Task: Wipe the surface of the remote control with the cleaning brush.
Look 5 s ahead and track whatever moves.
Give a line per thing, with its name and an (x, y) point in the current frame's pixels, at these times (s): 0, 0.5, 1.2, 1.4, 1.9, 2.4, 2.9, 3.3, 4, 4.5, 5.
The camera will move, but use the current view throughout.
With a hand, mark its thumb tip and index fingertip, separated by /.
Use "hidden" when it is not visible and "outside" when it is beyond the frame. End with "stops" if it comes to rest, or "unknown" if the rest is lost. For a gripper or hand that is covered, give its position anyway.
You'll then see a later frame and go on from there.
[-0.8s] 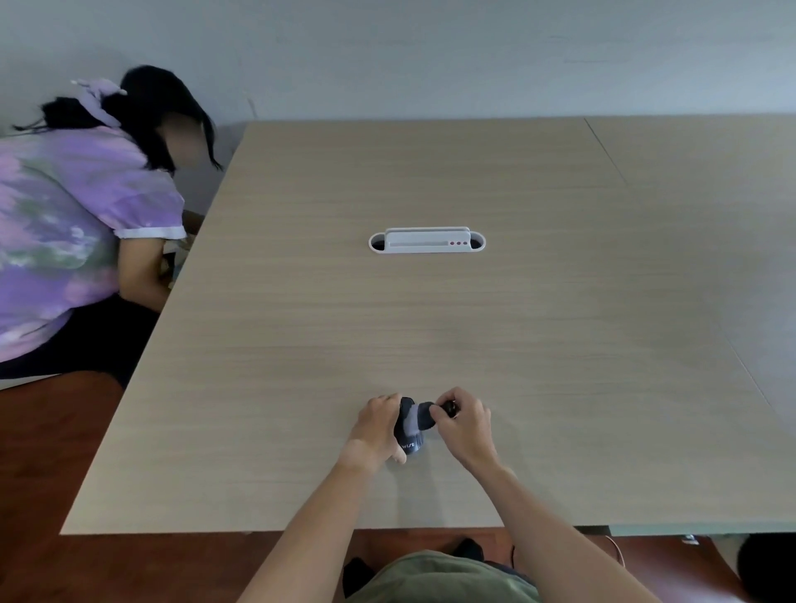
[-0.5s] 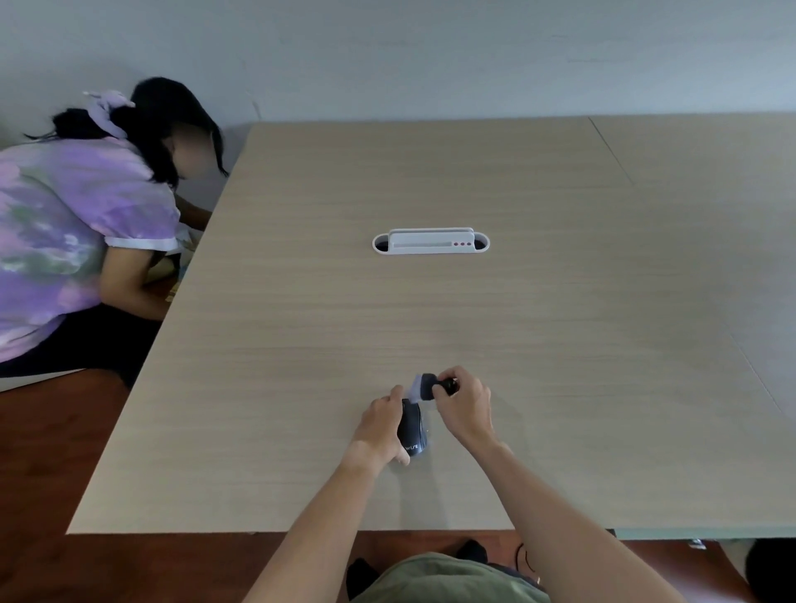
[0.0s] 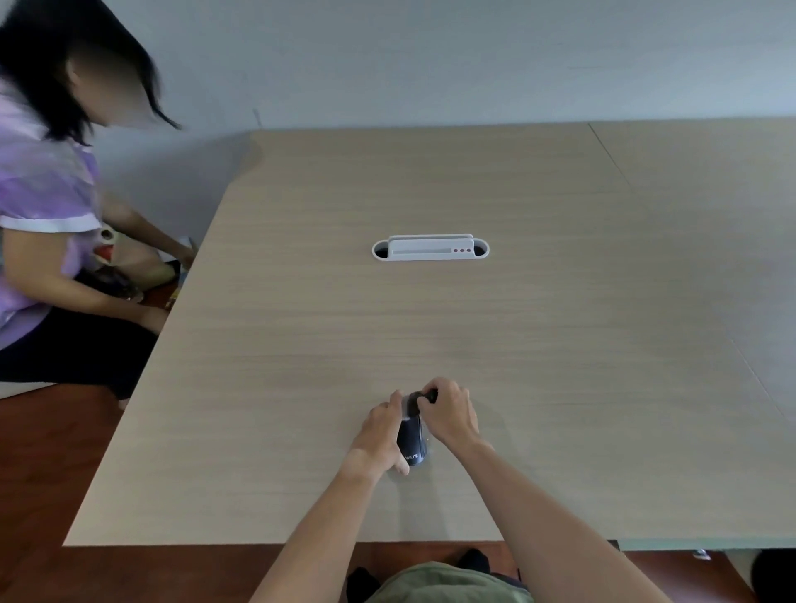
black remote control: (412, 439) (411, 439) (405, 434) (408, 436) (407, 434) (409, 432) (412, 429) (419, 428) (417, 422) stops
black cleaning brush with pale bristles: (419, 402) (428, 404) (416, 439) (442, 415) (429, 428) (431, 425) (446, 409) (439, 403) (447, 402) (443, 417) (454, 412)
left hand: (407, 473)/(402, 403) (411, 477)/(401, 402) (409, 471)/(403, 399) (413, 476)/(411, 405) (421, 460)/(402, 415) (425, 462)/(402, 417) (425, 456)/(402, 410) (431, 450)/(409, 415) (432, 447)/(408, 415) (431, 447)/(407, 416) (436, 456)/(406, 419)
right hand: (427, 403)/(421, 402) (442, 404)/(433, 402) (426, 436)/(417, 434) (452, 421)/(446, 417) (437, 427)/(432, 426) (441, 428)/(436, 427) (455, 407)/(452, 409) (450, 405)/(447, 404) (459, 403)/(455, 401) (455, 418)/(451, 414) (465, 418)/(460, 414)

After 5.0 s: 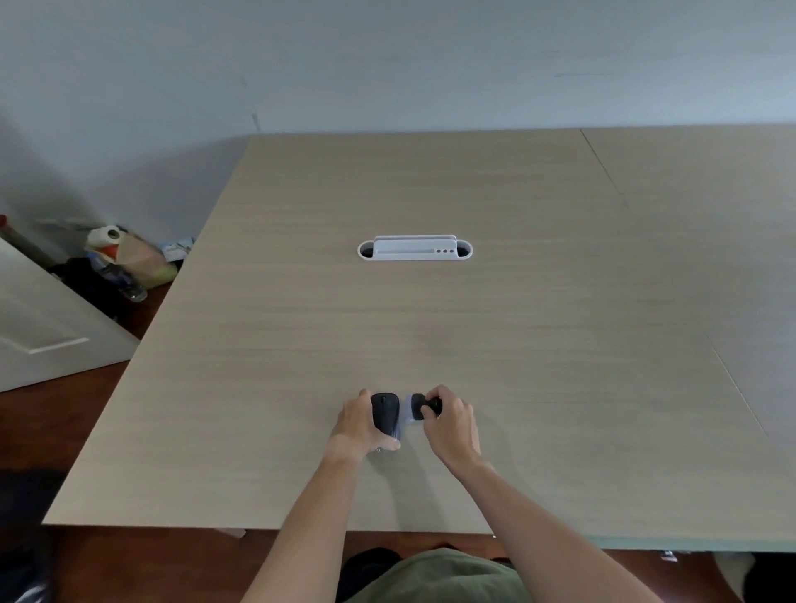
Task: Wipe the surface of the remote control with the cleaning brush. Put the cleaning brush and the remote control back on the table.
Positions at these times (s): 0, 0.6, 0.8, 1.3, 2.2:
black cleaning brush with pale bristles: (420, 407) (415, 412) (432, 403) (431, 419) (429, 423)
right hand: (431, 412)/(427, 408) (425, 413)/(421, 410) (440, 407)/(434, 405) (437, 455)/(424, 437) (441, 454)/(422, 440)

